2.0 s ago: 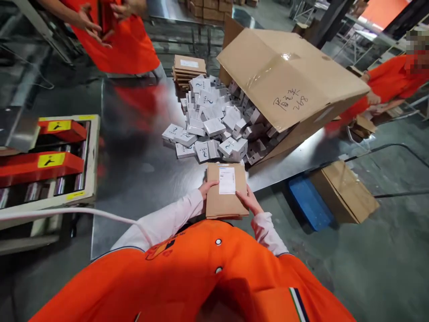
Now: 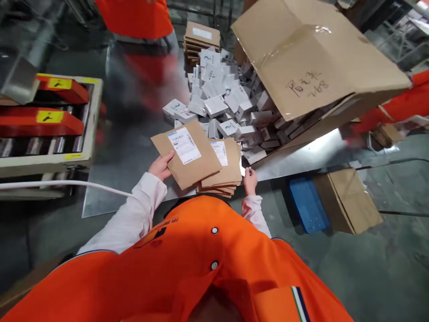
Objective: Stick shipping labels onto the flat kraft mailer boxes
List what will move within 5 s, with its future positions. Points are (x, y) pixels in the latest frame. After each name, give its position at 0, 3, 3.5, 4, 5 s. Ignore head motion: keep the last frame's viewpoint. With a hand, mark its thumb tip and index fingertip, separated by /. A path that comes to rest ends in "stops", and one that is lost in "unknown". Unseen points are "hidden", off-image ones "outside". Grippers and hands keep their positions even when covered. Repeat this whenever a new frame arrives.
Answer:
labeled kraft mailer box: (186, 153) (81, 173) (95, 166) (84, 171) (75, 169)
left hand: (175, 152)/(177, 148) (65, 154)/(77, 156) (73, 153)/(91, 149) (66, 155)/(86, 151) (65, 155)/(85, 151)

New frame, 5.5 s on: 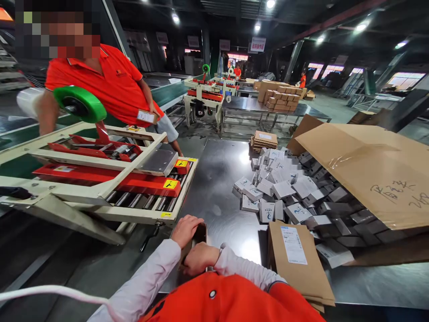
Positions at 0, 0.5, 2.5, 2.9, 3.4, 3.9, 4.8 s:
labeled kraft mailer box: (198, 239) (198, 238) (203, 242) (196, 246) (191, 252) (191, 263) (233, 234)
left hand: (195, 225)/(204, 221) (195, 222)/(201, 218) (201, 221)/(205, 222) (200, 242)/(209, 234) (195, 246)/(204, 241) (191, 255)/(204, 244) (233, 210)/(235, 207)
right hand: (184, 274)/(194, 270) (187, 276)/(193, 271) (186, 273)/(184, 271) (183, 278)/(182, 278) (182, 271)/(185, 277) (200, 242)/(202, 253) (250, 228)/(248, 228)

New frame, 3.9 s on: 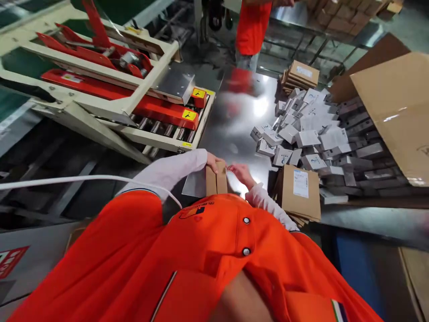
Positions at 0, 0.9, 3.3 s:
labeled kraft mailer box: (217, 179) (252, 166) (265, 168)
left hand: (218, 173)/(226, 169) (254, 147)/(255, 145) unknown
right hand: (228, 165)/(227, 174) (269, 164)/(266, 164) (262, 169)/(270, 170)

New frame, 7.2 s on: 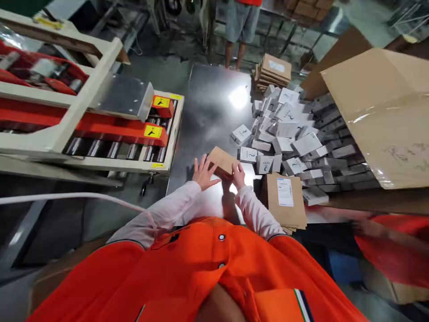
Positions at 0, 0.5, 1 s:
labeled kraft mailer box: (223, 164) (179, 123) hidden
left hand: (217, 181)/(216, 165) (185, 190)/(184, 180) (184, 188)/(184, 179)
right hand: (236, 167)/(237, 165) (188, 117)/(190, 118) unknown

